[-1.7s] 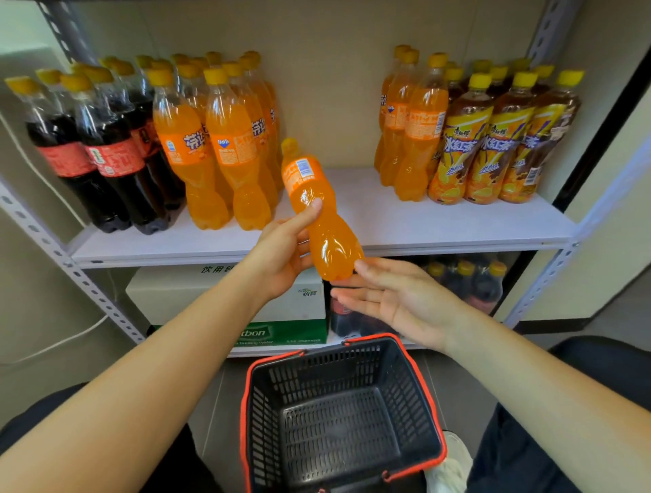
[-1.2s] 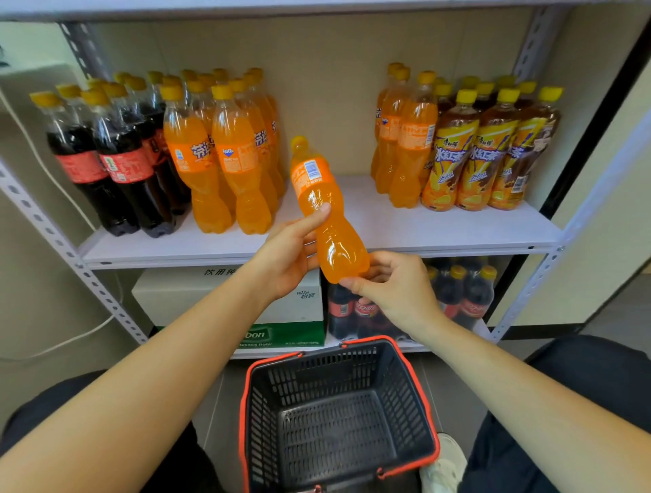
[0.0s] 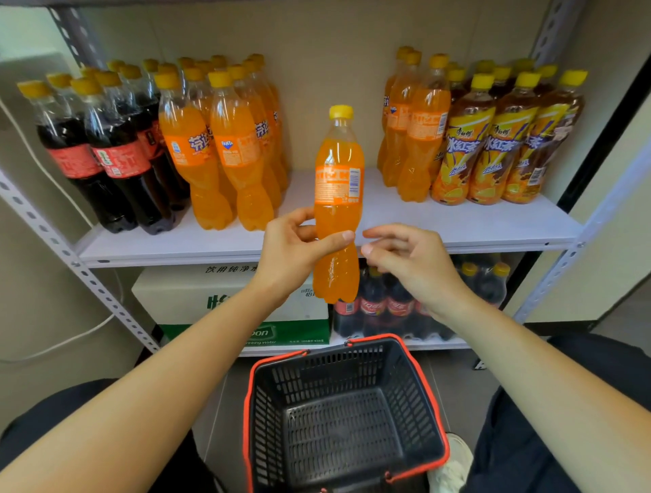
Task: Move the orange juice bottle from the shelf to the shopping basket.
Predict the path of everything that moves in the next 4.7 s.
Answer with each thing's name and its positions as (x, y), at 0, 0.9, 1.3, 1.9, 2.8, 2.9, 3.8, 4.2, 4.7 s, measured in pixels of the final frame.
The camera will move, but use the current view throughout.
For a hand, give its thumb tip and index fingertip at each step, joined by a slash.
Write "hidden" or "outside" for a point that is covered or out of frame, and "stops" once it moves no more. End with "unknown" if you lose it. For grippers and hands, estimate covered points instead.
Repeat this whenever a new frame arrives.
orange Fanta bottle: (338, 206) (314, 146) (311, 144) (294, 121) stops
orange Fanta bottle: (424, 132) (424, 132) (424, 132) (424, 132) (425, 129) (427, 131) (354, 184) (329, 242) (322, 255)
left hand: (349, 234)/(335, 212) (260, 206)/(232, 188) (261, 208)/(231, 191) (264, 214)/(235, 197) (266, 213)/(233, 198) (267, 213)/(234, 199) (322, 194)/(324, 181) (316, 220)/(319, 207) (325, 238)/(322, 215)
right hand: (363, 246)/(362, 232) (305, 150)/(326, 114) (309, 195)/(321, 162) (293, 163)/(302, 149) (393, 172)/(431, 154) (393, 175)/(431, 158) (343, 226)/(351, 210) (331, 270)/(320, 260) (316, 285)/(324, 259)

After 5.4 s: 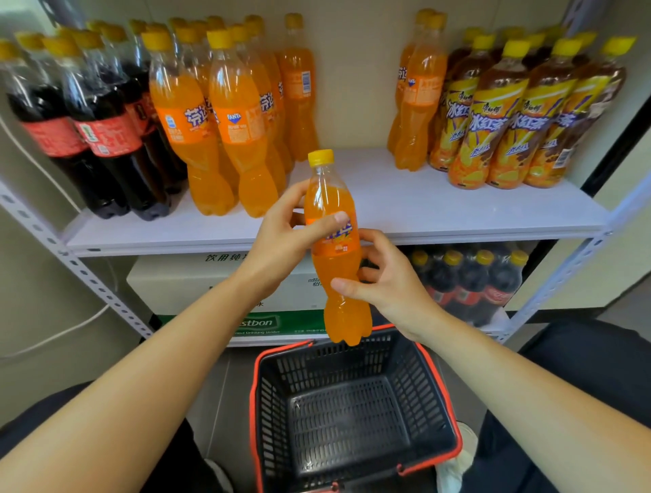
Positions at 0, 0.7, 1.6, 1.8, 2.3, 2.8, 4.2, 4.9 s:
orange Fanta bottle: (337, 249) (349, 258) (344, 303) (355, 329) (388, 353) (391, 356) (390, 337) (344, 250)
left hand: (342, 213)/(329, 184) (328, 206)/(325, 169) (326, 258)/(331, 220) (334, 294)/(335, 244) (368, 430)/(378, 328) (380, 398)/(380, 335) (348, 344)/(353, 333) (352, 234)/(338, 202)
right hand: (330, 277)/(345, 234) (337, 281)/(344, 240) (334, 322)/(343, 276) (347, 333)/(348, 296) (381, 325)/(371, 317) (386, 323)/(372, 322) (371, 356)/(391, 310) (358, 286)/(363, 225)

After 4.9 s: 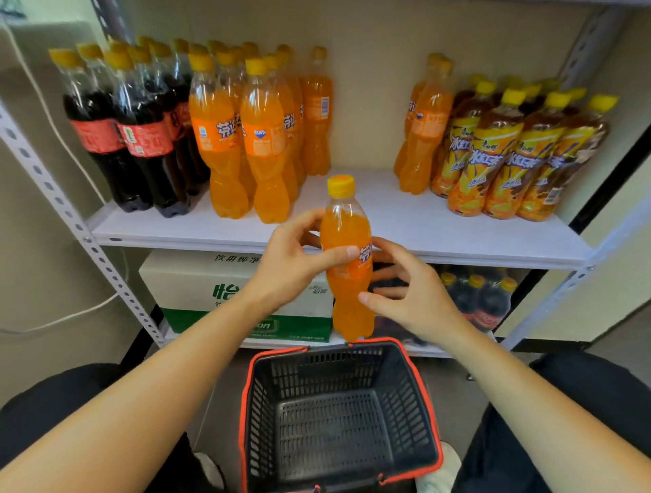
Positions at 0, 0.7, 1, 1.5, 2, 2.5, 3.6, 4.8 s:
orange Fanta bottle: (348, 259) (330, 134) (326, 128) (328, 129) (327, 127) (314, 125) (328, 124) (328, 124)
orange Fanta bottle: (426, 129) (427, 129) (421, 130) (421, 149) (426, 152) (427, 151) (368, 227) (345, 253)
left hand: (356, 246)/(346, 217) (350, 116)/(327, 104) (343, 109)/(321, 101) (341, 135)/(316, 97) (336, 190)/(346, 171) (323, 173)/(332, 169) (364, 210)/(350, 199) (345, 230)/(338, 212)
right hand: (357, 295)/(366, 239) (403, 176)/(433, 157) (398, 175)/(415, 166) (397, 194)/(409, 180) (401, 199)/(418, 180) (401, 197)/(418, 180) (361, 283)/(378, 253) (345, 305)/(353, 280)

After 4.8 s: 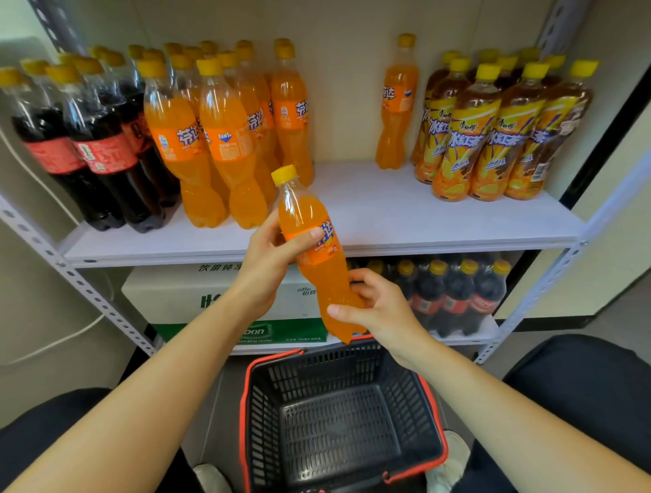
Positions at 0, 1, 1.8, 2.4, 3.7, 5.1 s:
orange Fanta bottle: (318, 256) (334, 283) (351, 286) (352, 295) (390, 235) (370, 216)
left hand: (317, 231)/(312, 212) (318, 236)/(321, 213) (332, 274)/(336, 252) (323, 248)/(324, 241) (343, 283)/(338, 238) (359, 290)/(349, 246)
right hand: (327, 308)/(336, 280) (331, 300)/(329, 276) (332, 311)/(352, 260) (333, 309)/(352, 261) (409, 224)/(405, 217) (371, 221)/(387, 192)

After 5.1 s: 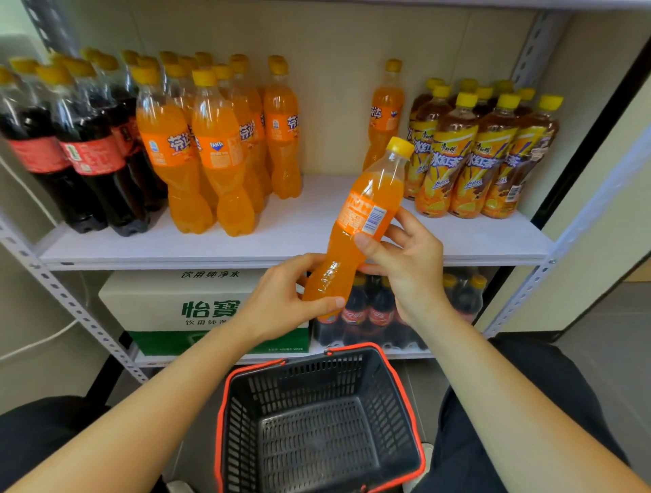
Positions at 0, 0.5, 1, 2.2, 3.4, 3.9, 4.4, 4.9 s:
orange Fanta bottle: (356, 229) (315, 167) (290, 154) (277, 144) stops
orange Fanta bottle: (384, 120) (384, 120) (384, 120) (385, 120) (336, 230) (320, 262) (364, 294) (373, 299)
left hand: (343, 299)/(335, 257) (291, 273)/(283, 247) (286, 283)/(283, 245) (285, 261)/(285, 251) (343, 272)/(330, 225) (331, 294)/(320, 253) (365, 332)/(358, 290) (365, 325)/(360, 296)
right hand: (357, 233)/(373, 207) (303, 180)/(321, 142) (279, 191)/(297, 161) (358, 173)/(389, 159) (308, 312)/(327, 279) (331, 325)/(330, 290) (375, 256)/(374, 238) (380, 249)/(377, 251)

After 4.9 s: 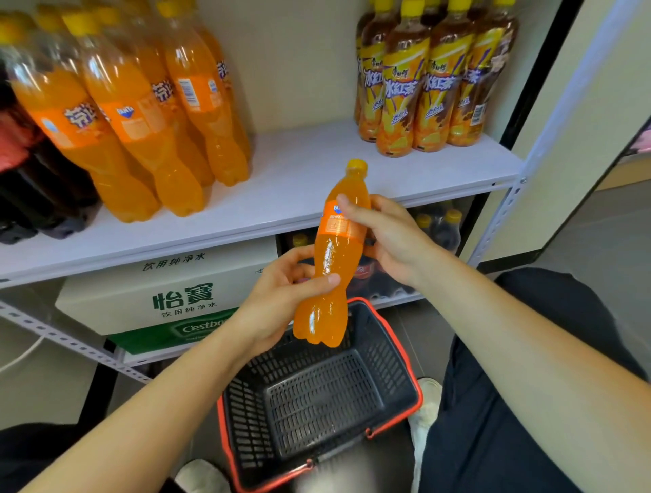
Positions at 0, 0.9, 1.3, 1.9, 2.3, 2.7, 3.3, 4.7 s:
orange Fanta bottle: (336, 254) (333, 254) (326, 263) (328, 262) (320, 263) (310, 271) (318, 273) (242, 211)
left hand: (335, 282)/(329, 254) (349, 296)/(329, 243) (330, 292)/(323, 249) (324, 290)/(320, 255) (337, 296)/(314, 256) (323, 303)/(301, 255) (331, 302)/(316, 261) (278, 235)/(253, 211)
right hand: (338, 199)/(339, 202) (335, 192)/(337, 183) (341, 193)/(335, 188) (348, 183)/(344, 176) (333, 201)/(333, 180) (346, 222)/(337, 202) (358, 187)/(359, 177) (305, 291)/(298, 288)

